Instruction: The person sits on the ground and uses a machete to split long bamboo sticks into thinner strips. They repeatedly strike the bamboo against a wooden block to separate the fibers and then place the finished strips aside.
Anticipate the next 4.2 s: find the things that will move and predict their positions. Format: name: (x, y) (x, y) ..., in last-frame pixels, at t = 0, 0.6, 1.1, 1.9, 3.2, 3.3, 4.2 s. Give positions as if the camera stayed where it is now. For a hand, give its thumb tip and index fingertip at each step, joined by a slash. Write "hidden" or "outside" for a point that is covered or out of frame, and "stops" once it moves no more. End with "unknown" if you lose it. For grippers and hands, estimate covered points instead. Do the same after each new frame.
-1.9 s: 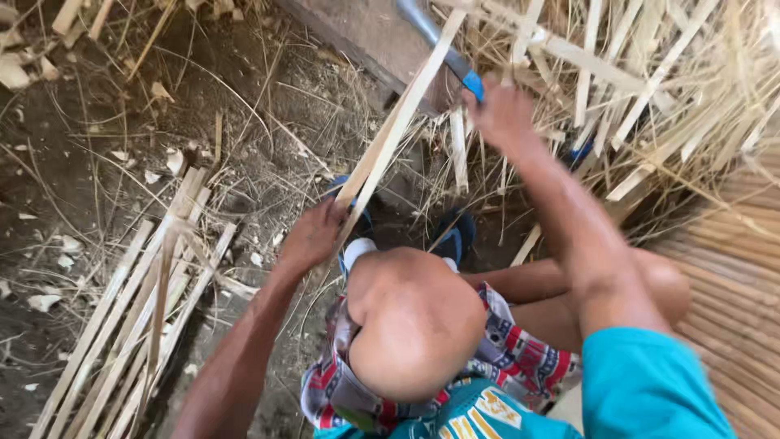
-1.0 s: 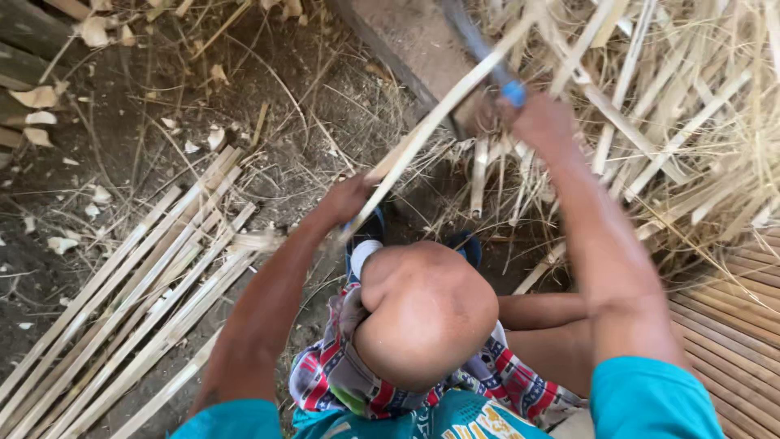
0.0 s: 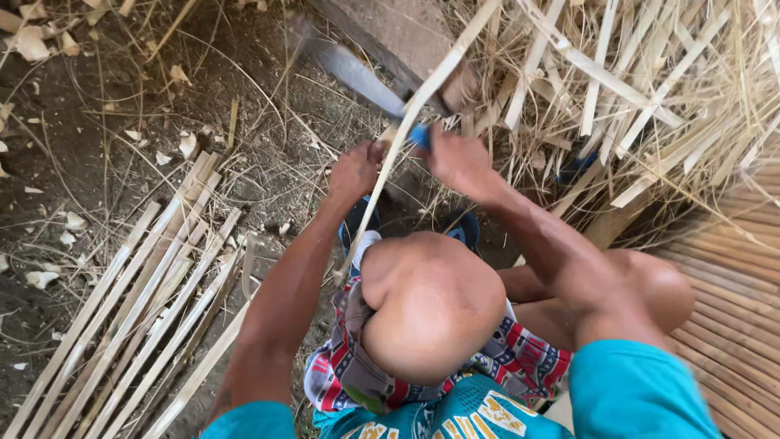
machete with blue handle: (372, 90) (451, 41) (452, 49) (377, 98) (559, 42) (526, 56) (511, 88)
tan bamboo strip: (385, 139) (353, 177) (396, 124) (367, 155) (348, 117) (340, 100) (337, 128)
pale thin bamboo strip: (396, 144) (346, 168) (401, 112) (356, 149) (320, 117) (316, 92) (396, 137)
left hand: (378, 144)/(372, 151) (302, 220)/(310, 231) (398, 128)/(385, 119) (327, 204)/(324, 229) (276, 230)/(275, 239) (269, 212)/(263, 211) (393, 155)/(391, 155)
right hand: (459, 117)/(468, 107) (484, 95)/(510, 98) (469, 97)/(488, 100) (447, 128)/(466, 120) (532, 79)/(539, 93) (522, 109)/(518, 125) (494, 163)/(490, 164)

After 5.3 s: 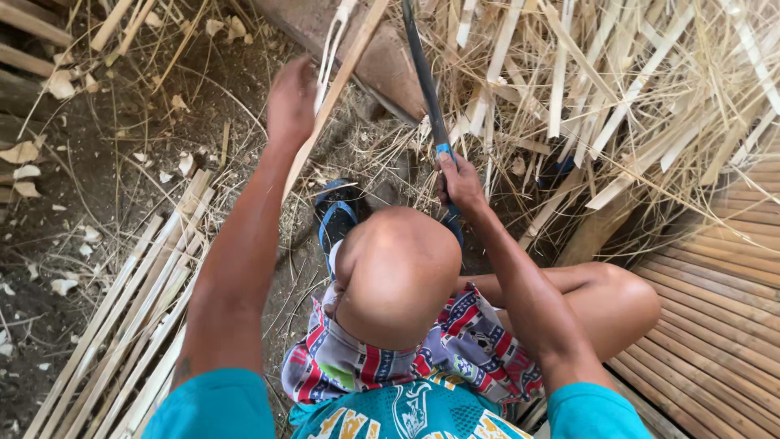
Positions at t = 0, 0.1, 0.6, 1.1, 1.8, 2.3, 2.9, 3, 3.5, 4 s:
machete with blue handle: (425, 83) (415, 83) (401, 77) (403, 64) (366, 20) (366, 26) (403, 37) (403, 39) outside (385, 54)
pale thin bamboo strip: (329, 61) (306, 127) (332, 111) (320, 151) (315, 72) (258, 48) (309, 120) (307, 126) (315, 43) (191, 11)
left hand: (312, 88)/(306, 62) (279, 138)/(262, 123) (299, 141)/(291, 142) (303, 158)/(300, 164) (308, 75)/(305, 81) (262, 56)/(255, 64) (305, 129)/(295, 141) (304, 137)/(296, 142) (308, 48)/(306, 61) (320, 36)/(332, 31)
right hand: (443, 155)/(437, 169) (436, 154)/(430, 170) (420, 152)/(419, 157) (419, 139)/(418, 142) (399, 93)/(407, 98) (396, 91)/(402, 102) (410, 94)/(406, 104) (407, 94)/(402, 103) (406, 84)/(407, 70) (410, 124)/(412, 139)

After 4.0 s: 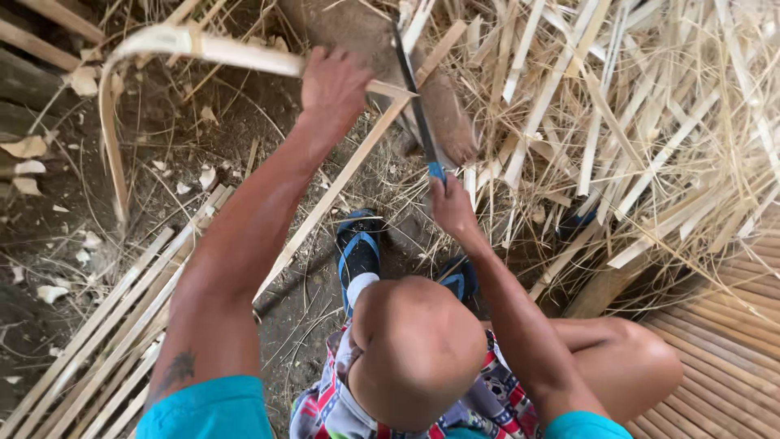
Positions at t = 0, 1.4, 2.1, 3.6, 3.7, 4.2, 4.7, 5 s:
machete with blue handle: (416, 107) (465, 82) (394, 77) (450, 141) (448, 130) (440, 136) (476, 127) (438, 135)
tan bamboo strip: (341, 180) (341, 180) (341, 180) (320, 203) (324, 198) (344, 175) (364, 175) (304, 181)
pale thin bamboo strip: (225, 51) (373, 69) (356, 51) (389, 24) stops
left hand: (352, 85)/(365, 80) (371, 139)/(349, 86) (335, 71)/(339, 90) (272, 263)/(269, 258) (287, 242)/(282, 237) (324, 199)/(312, 196) (376, 118)/(369, 103) (268, 220)/(259, 208)
right hand: (434, 178)/(433, 192) (456, 143)/(442, 152) (421, 147)/(428, 154) (443, 207)/(452, 201) (445, 205)/(453, 197) (437, 199)/(448, 192) (457, 196)/(465, 190) (434, 203)/(443, 199)

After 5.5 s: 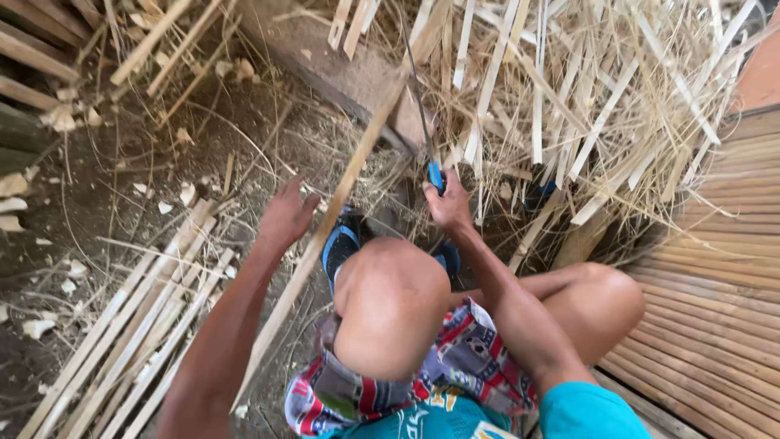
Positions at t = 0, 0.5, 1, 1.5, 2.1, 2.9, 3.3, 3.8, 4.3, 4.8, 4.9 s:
machete with blue handle: (422, 116) (417, 129) (392, 130) (343, 186) (425, 99) (336, 220) (439, 101) (439, 94) (366, 152) (331, 206) (351, 158)
tan bamboo strip: (331, 213) (360, 138) (321, 192) (340, 193) (329, 207) (339, 194) (327, 220) (314, 233) (312, 225) (314, 211) (325, 207)
left hand: (317, 196)/(301, 172) (355, 146)/(335, 131) (309, 231)/(305, 222) (332, 214)/(324, 219) (318, 241)/(309, 233) (321, 231)/(319, 240) (311, 250)/(307, 257) (301, 260)/(293, 252) (307, 241)/(299, 250) (305, 234)/(310, 242) (311, 235)/(314, 246)
right hand: (426, 186)/(435, 181) (424, 196)/(432, 191) (421, 197)/(434, 185) (402, 209)/(419, 201) (447, 134)/(465, 142) (399, 233)/(411, 210) (459, 137)/(479, 144) (456, 128)/(478, 138) (416, 197)/(436, 192) (399, 215)/(414, 202) (404, 196)/(423, 189)

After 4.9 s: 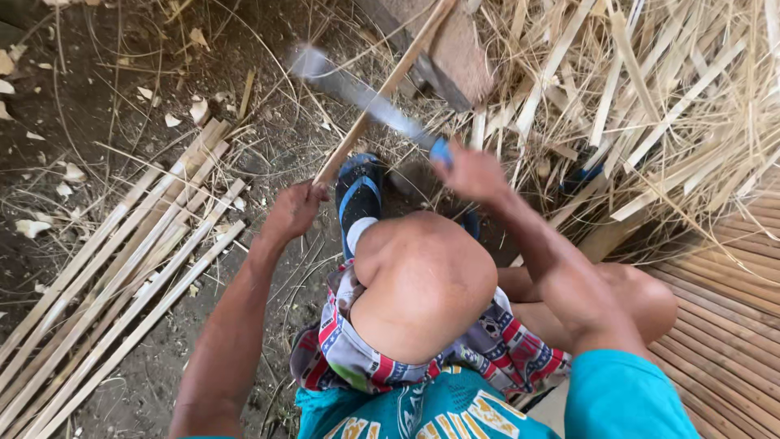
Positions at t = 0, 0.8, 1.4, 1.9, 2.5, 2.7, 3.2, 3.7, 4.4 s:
machete with blue handle: (378, 107) (439, 64) (455, 57) (499, 37) (391, 96) (471, 57) (484, 58) (368, 167) (491, 55)
tan bamboo strip: (339, 159) (377, 108) (324, 187) (301, 197) (311, 182) (302, 193) (302, 195) (321, 189) (320, 189)
left hand: (320, 187)/(322, 199) (385, 119)/(382, 120) (355, 140)/(355, 149) (303, 204)/(295, 199) (316, 183)/(303, 195) (303, 195)/(291, 200) (301, 205)/(287, 206) (324, 195)/(317, 196) (318, 199)/(311, 200)
right hand: (430, 160)/(451, 155) (463, 124)/(481, 130) (481, 114)/(497, 121) (508, 79)/(526, 90) (441, 164)/(460, 156) (497, 110)/(521, 113) (503, 112)/(522, 106) (454, 176)/(466, 162) (496, 103)/(508, 113)

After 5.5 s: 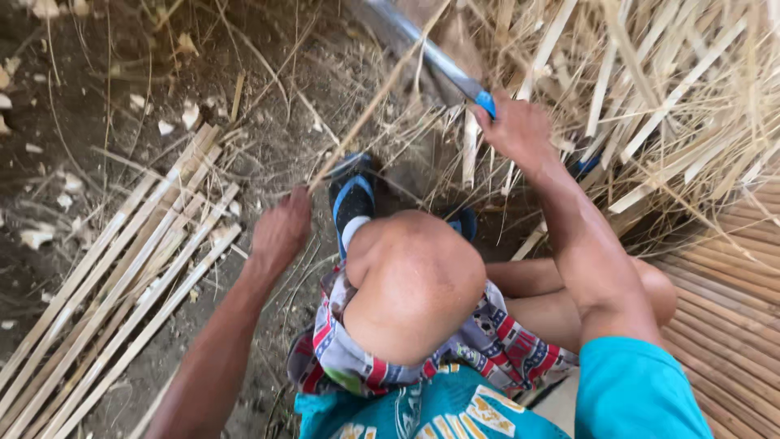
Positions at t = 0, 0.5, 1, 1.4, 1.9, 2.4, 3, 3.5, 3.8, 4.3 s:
machete with blue handle: (433, 55) (361, 102) (348, 138) (368, 161) (339, 163) (511, 45) (423, 76) (517, 41) (406, 114) (499, 54)
tan bamboo strip: (323, 173) (358, 131) (326, 163) (319, 187) (342, 152) (316, 185) (323, 176) (403, 82) (364, 131) (367, 157)
left hand: (306, 202)/(301, 205) (358, 144)/(346, 140) (323, 170)/(329, 177) (312, 199)/(306, 201) (332, 168)/(322, 175) (314, 196)/(304, 198) (314, 191)/(309, 197) (410, 87)/(399, 78) (362, 141)/(356, 146) (373, 167)/(382, 168)
right hand: (471, 107)/(496, 109) (422, 155)/(442, 151) (415, 180)/(438, 168) (448, 163)/(459, 152) (414, 178)/(437, 166) (519, 94)/(540, 104) (481, 145)/(486, 140) (526, 84)/(542, 98) (480, 138)/(500, 131) (509, 99)/(517, 117)

